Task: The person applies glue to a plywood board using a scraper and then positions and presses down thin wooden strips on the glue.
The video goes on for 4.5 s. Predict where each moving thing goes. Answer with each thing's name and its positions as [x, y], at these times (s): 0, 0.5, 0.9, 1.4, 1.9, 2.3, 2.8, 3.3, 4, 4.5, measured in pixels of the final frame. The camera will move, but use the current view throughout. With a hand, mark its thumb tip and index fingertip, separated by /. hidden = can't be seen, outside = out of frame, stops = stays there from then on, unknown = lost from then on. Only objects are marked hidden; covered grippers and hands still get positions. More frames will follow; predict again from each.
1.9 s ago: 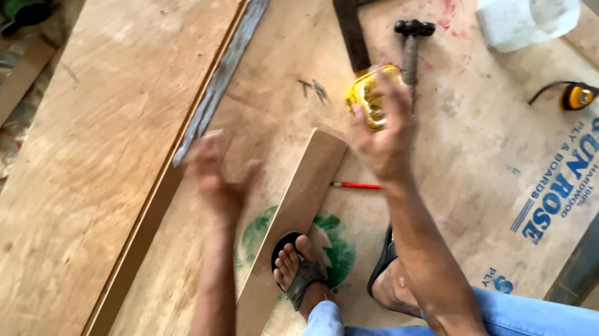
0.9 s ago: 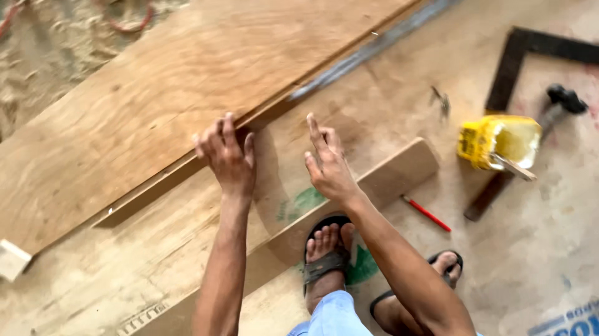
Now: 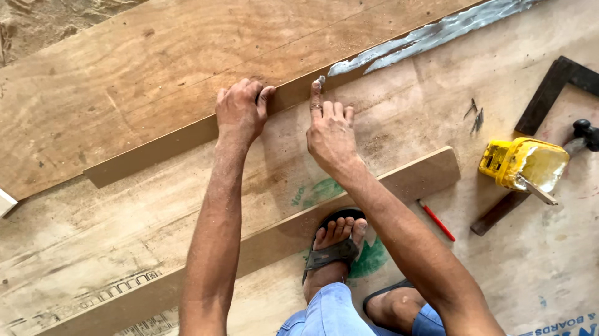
yellow glue tub: [524, 165] [524, 165] [524, 165] [526, 185] [507, 180] [503, 179] [507, 183] [437, 140] [385, 140] [377, 143]
flat wooden scraper stick: [536, 190] [536, 190] [536, 190] [531, 209] [543, 214] [503, 205] [531, 214] [503, 190] [438, 165] [446, 158]
long thin wooden strip: [318, 82] [316, 87] [328, 103] stops
left hand: [272, 89]/[260, 98] [273, 92]/[261, 99] [346, 121]/[331, 98] [516, 215]/[550, 152] [512, 208]/[539, 163] [516, 209]/[536, 162] [511, 212]/[547, 153] [439, 169]/[478, 104] [365, 167]/[379, 95] [393, 156]/[360, 123]
right hand: [316, 126]/[321, 83] [300, 127]/[305, 96] [419, 143]/[423, 116] [565, 230]/[577, 211] outside [554, 226]/[576, 209] outside [582, 216]/[593, 197] [484, 181]/[474, 165] [487, 176]/[479, 155]

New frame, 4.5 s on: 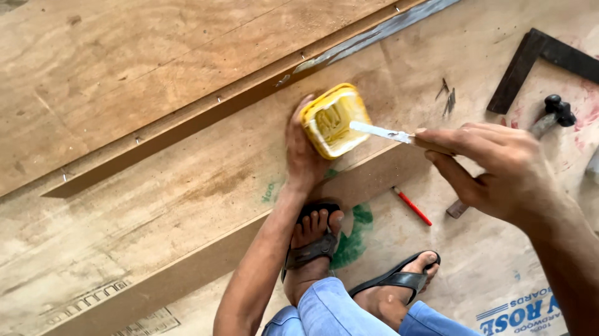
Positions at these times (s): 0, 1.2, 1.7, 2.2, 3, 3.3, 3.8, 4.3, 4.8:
yellow glue tub: [335, 121] [336, 138] [334, 141] [327, 145] [327, 144] [319, 140] [402, 107] [455, 82] [455, 82]
flat wooden scraper stick: [398, 136] [350, 135] [335, 158] [332, 167] [328, 173] [338, 171] [465, 90] [502, 50] [328, 74]
long thin wooden strip: [284, 80] [284, 80] [284, 80] [284, 80] [284, 80] [284, 80] [284, 80] [284, 80] [299, 70]
left hand: [347, 136]/[310, 101] [308, 147]/[325, 103] [312, 151]/[322, 109] [310, 151]/[312, 115] [311, 149]/[308, 114] [316, 153]/[301, 116] [392, 122]/[383, 84] [344, 120]/[338, 96] [218, 110]/[207, 119]
right hand: [425, 156]/[418, 135] [383, 166]/[363, 131] [366, 189]/[353, 157] [351, 180]/[347, 168] [344, 186]/[336, 173] [372, 184]/[357, 169] [566, 111]/[529, 102] [543, 130]/[521, 98] [345, 132]/[334, 111]

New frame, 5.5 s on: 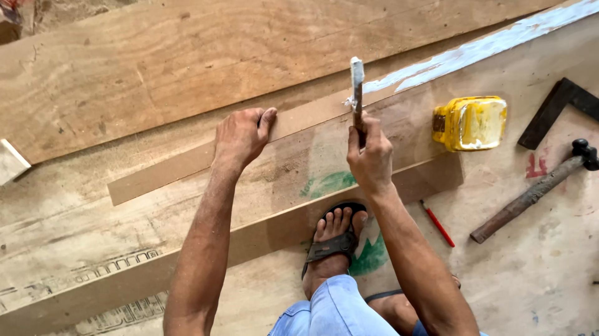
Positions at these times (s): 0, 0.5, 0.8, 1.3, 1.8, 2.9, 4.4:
flat wooden scraper stick: [358, 101] [329, 134] [318, 144] [313, 152] [370, 91] [443, 132] [499, 131]
left hand: [275, 111]/[262, 133] [274, 111]/[263, 136] [275, 111]/[264, 134] [272, 118]/[262, 133] [269, 119]/[259, 137] [270, 122]/[266, 125] [274, 121]/[265, 132]
right hand: [353, 127]/[360, 119] [330, 160]/[335, 145] [325, 174]/[329, 157] [330, 178]/[331, 162] [375, 121]/[369, 110] [470, 157]/[470, 133] [387, 120]/[403, 87]

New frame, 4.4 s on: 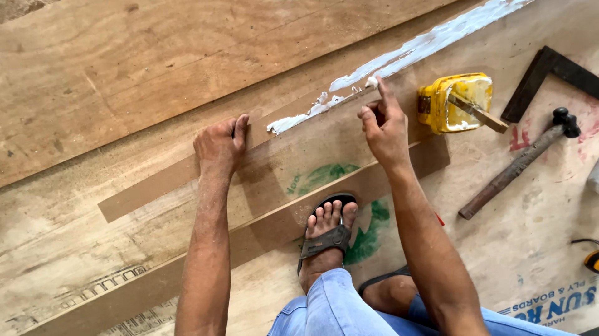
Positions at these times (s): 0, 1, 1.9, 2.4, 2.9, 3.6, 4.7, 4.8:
long thin wooden strip: [322, 100] [321, 102] [323, 100] [319, 104] [315, 104] [320, 101] [315, 110] [315, 109]
left hand: [248, 118]/[240, 130] [246, 117]/[240, 126] [247, 117]/[240, 132] [246, 116]/[241, 123] [248, 117]/[239, 128] [248, 117]/[241, 128] [235, 117]/[233, 127] [236, 117]/[233, 128]
right hand: [365, 110]/[379, 74] [321, 137]/[345, 92] [327, 132]/[340, 88] [314, 127]/[331, 84] [286, 147]/[308, 98] [304, 136]/[314, 91] [323, 138]/[333, 94] [321, 140]/[331, 97]

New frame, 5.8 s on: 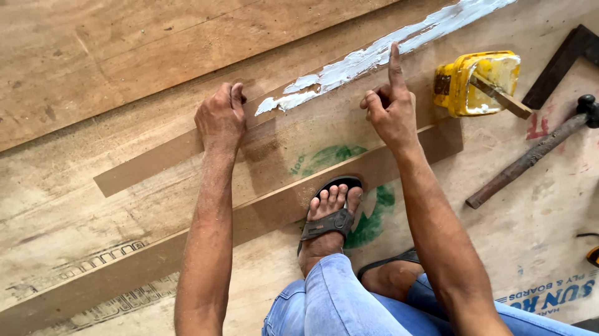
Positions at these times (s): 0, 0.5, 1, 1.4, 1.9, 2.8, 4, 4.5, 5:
long thin wooden strip: [325, 79] [321, 81] [327, 76] [341, 67] [410, 33] [442, 20] [440, 17] [401, 34] [405, 34]
left hand: [239, 86]/[236, 97] [237, 86]/[235, 98] [237, 83]/[236, 90] [241, 83]/[238, 97] [261, 76]/[255, 88] [305, 57]/[278, 76] [308, 60]/[279, 80] [303, 58]/[282, 79] [303, 56]/[280, 78]
right hand: [372, 92]/[397, 44] [343, 108]/[344, 66] [350, 93]/[362, 44] [383, 52]/[356, 3] [507, 2]/outside [447, 28]/outside [409, 58]/[425, 23] [321, 101]/[363, 53] [378, 73]/[370, 71]

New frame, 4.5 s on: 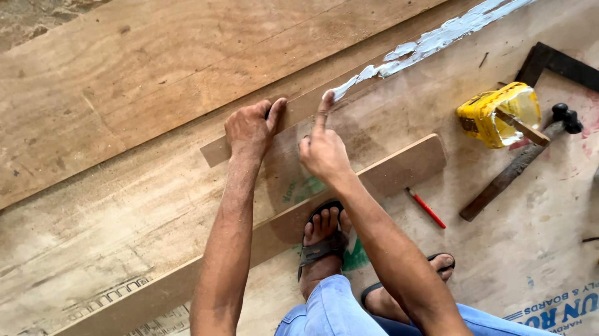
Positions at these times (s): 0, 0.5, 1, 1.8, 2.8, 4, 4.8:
left hand: [284, 102]/[268, 122] [283, 100]/[266, 121] [283, 102]/[267, 123] [267, 95]/[259, 109] stops
right hand: [306, 137]/[336, 92] [352, 108]/[343, 108] [345, 116]/[366, 70] [336, 124]/[340, 82] [361, 102]/[378, 59] [338, 128]/[365, 88] [382, 111]/[388, 82]

